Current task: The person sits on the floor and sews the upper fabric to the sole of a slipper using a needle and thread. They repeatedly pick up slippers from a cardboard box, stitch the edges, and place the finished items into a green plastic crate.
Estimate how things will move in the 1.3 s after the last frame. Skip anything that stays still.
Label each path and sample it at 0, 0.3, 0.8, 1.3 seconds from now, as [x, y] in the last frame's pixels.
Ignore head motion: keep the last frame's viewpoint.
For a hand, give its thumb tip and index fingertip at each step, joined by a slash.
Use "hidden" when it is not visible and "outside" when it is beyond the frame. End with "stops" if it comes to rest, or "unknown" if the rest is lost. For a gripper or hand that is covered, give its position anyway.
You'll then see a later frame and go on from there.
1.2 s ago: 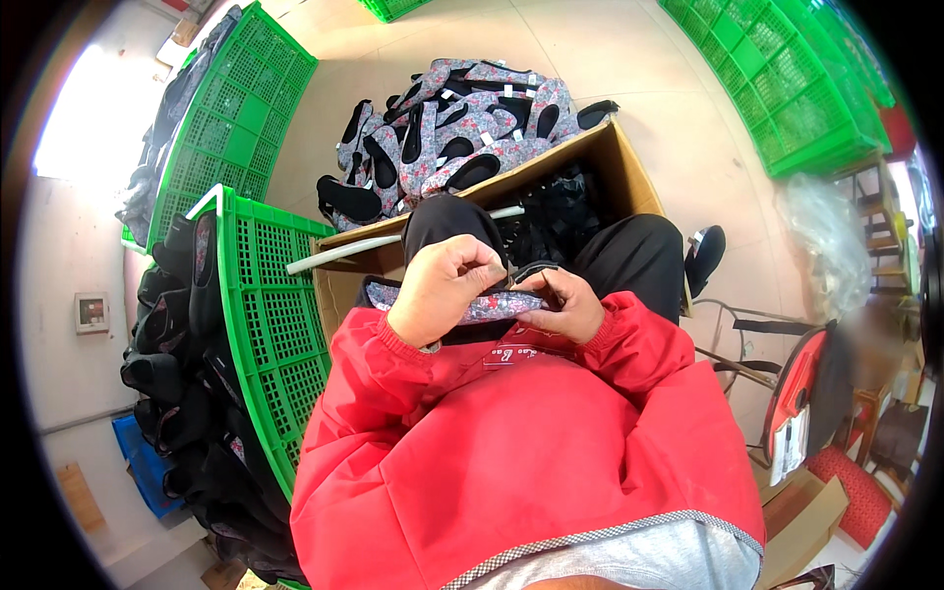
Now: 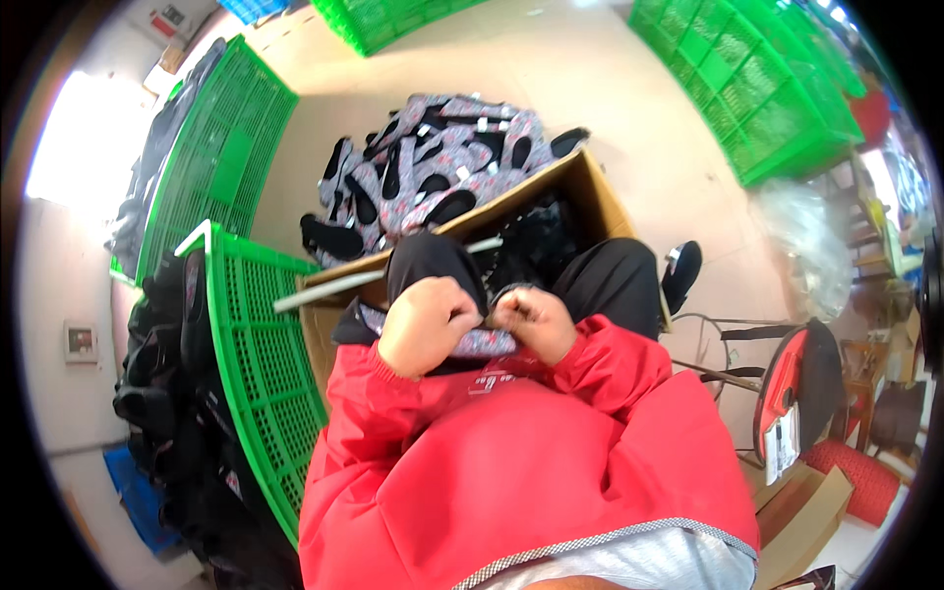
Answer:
left hand: [475, 319]/[471, 316] [478, 297]/[471, 297] [465, 290]/[460, 291] [468, 299]/[469, 290]
right hand: [500, 316]/[503, 316] [509, 353]/[502, 328] [483, 336]/[487, 328] [505, 302]/[509, 306]

